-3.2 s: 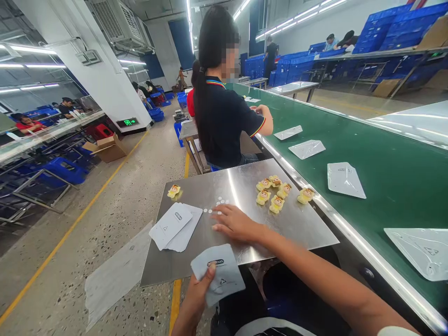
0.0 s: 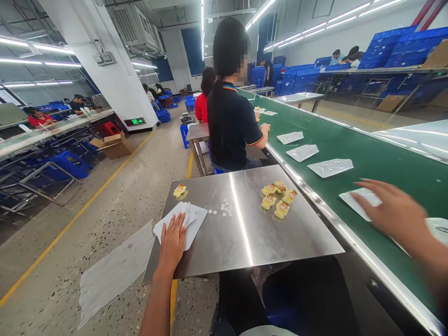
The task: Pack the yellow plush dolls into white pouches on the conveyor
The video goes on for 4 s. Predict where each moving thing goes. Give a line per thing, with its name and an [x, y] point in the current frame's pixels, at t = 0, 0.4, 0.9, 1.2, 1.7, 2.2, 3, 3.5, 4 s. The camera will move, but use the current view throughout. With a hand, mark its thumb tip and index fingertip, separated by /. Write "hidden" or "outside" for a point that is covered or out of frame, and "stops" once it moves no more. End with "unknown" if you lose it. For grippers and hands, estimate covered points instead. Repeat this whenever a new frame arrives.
white pouch: [172, 222] [225, 293] [197, 267] [208, 253] [284, 252] [272, 248] [305, 277] [347, 236] hidden
yellow plush doll: [281, 209] [281, 209] [281, 209] [281, 209] [281, 209] [277, 216] [301, 267] hidden hidden
left hand: [184, 226]/[185, 213] [221, 296]/[224, 265] [192, 263]/[190, 256] [211, 250]/[210, 248] [268, 262]/[263, 253] [269, 259]/[261, 254] [300, 295]/[291, 282] [264, 246]/[251, 217] [182, 227]/[184, 220]
right hand: [336, 198]/[333, 186] [226, 272]/[227, 268] [214, 246]/[213, 220] [250, 271]/[241, 264] [278, 243]/[272, 243] [275, 217]/[279, 211] [311, 281]/[305, 271] [349, 232]/[344, 228] [326, 200]/[323, 188]

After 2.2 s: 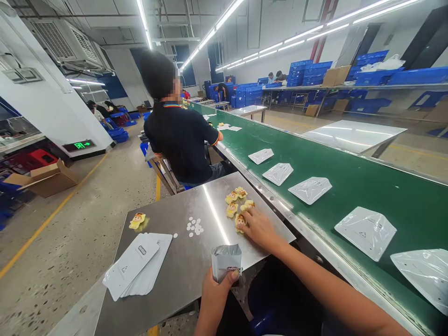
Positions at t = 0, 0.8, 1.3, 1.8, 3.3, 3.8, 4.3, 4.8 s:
white pouch: [227, 261] [253, 282] [276, 233] [418, 263] stops
white pouch: [131, 264] [131, 264] [131, 264] [129, 265] hidden [238, 269] [237, 260] [246, 262]
yellow plush doll: [240, 222] [253, 272] hidden hidden hidden hidden hidden hidden
yellow plush doll: [247, 206] [247, 206] [247, 206] [247, 206] [247, 206] [247, 206] [252, 220] [252, 244]
left hand: [236, 269]/[231, 266] [264, 297]/[258, 285] [227, 259]/[214, 232] [143, 266]/[147, 254] unknown
right hand: [239, 224]/[242, 217] [264, 282]/[256, 274] [290, 223]/[287, 220] [271, 198]/[268, 189] [229, 278]/[221, 280] [238, 261]/[235, 263] [254, 226]/[249, 212] [249, 242]/[254, 228]

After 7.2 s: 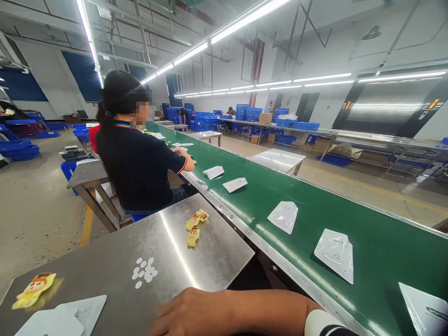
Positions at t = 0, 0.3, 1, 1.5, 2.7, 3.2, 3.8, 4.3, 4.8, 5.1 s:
white pouch: [49, 324] outside outside outside outside outside outside [184, 328] [210, 285] [214, 282]
right hand: outside outside [194, 322]/[182, 290] [189, 279]/[189, 285] [189, 269]/[189, 272] [187, 272]/[188, 276] [177, 278]/[182, 270] [184, 255]/[183, 255] [204, 271]/[204, 272] [212, 269]/[203, 280]

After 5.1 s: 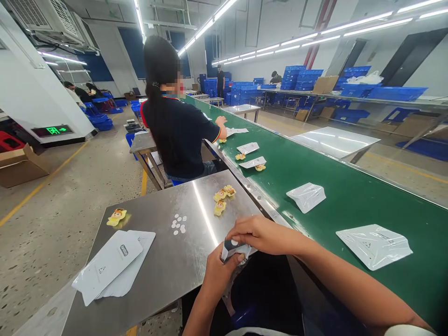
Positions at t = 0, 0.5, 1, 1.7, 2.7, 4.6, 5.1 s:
white pouch: [237, 250] [234, 250] [237, 250] [242, 248] [231, 262] hidden hidden
left hand: [243, 252]/[240, 249] [241, 252]/[239, 253] [246, 253]/[241, 253] [249, 252]/[246, 253] [235, 264]/[230, 264] [308, 289]/[287, 234] [126, 256]/[128, 244]
right hand: [236, 239]/[226, 245] [242, 244]/[234, 251] [237, 236]/[232, 241] [240, 234]/[239, 238] [214, 219]/[212, 219] unknown

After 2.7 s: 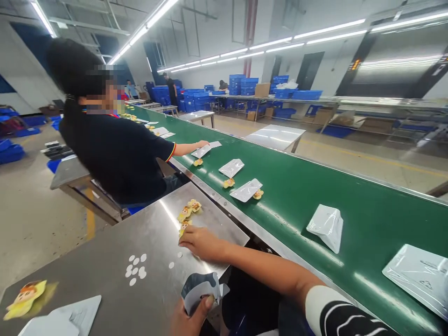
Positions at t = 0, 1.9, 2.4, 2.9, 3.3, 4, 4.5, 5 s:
white pouch: [203, 292] hidden hidden [361, 265] stops
white pouch: [46, 324] [46, 324] outside outside [199, 330] [197, 314] outside [181, 323]
left hand: [209, 292]/[205, 292] [274, 295]/[249, 242] outside/[52, 334] [218, 322]/[221, 305] [194, 309]/[200, 302] [205, 295]/[203, 291] [194, 335]/[189, 327] [196, 320]/[190, 314]

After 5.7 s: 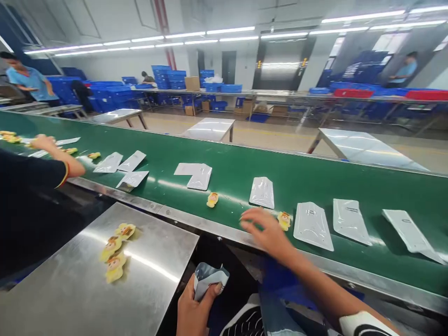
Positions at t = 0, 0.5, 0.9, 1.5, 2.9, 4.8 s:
white pouch: [209, 279] [229, 255] [236, 256] [192, 187] [208, 192] hidden
white pouch: [186, 169] [186, 169] [186, 169] [208, 171] [194, 267] hidden
yellow plush doll: [284, 220] [246, 224] hidden hidden hidden hidden
yellow plush doll: [212, 199] [212, 199] [212, 199] [212, 199] [207, 221] hidden
left hand: [217, 282]/[209, 277] [233, 262]/[229, 260] [234, 257]/[236, 252] [183, 184]/[183, 186] [201, 254]/[198, 251] outside

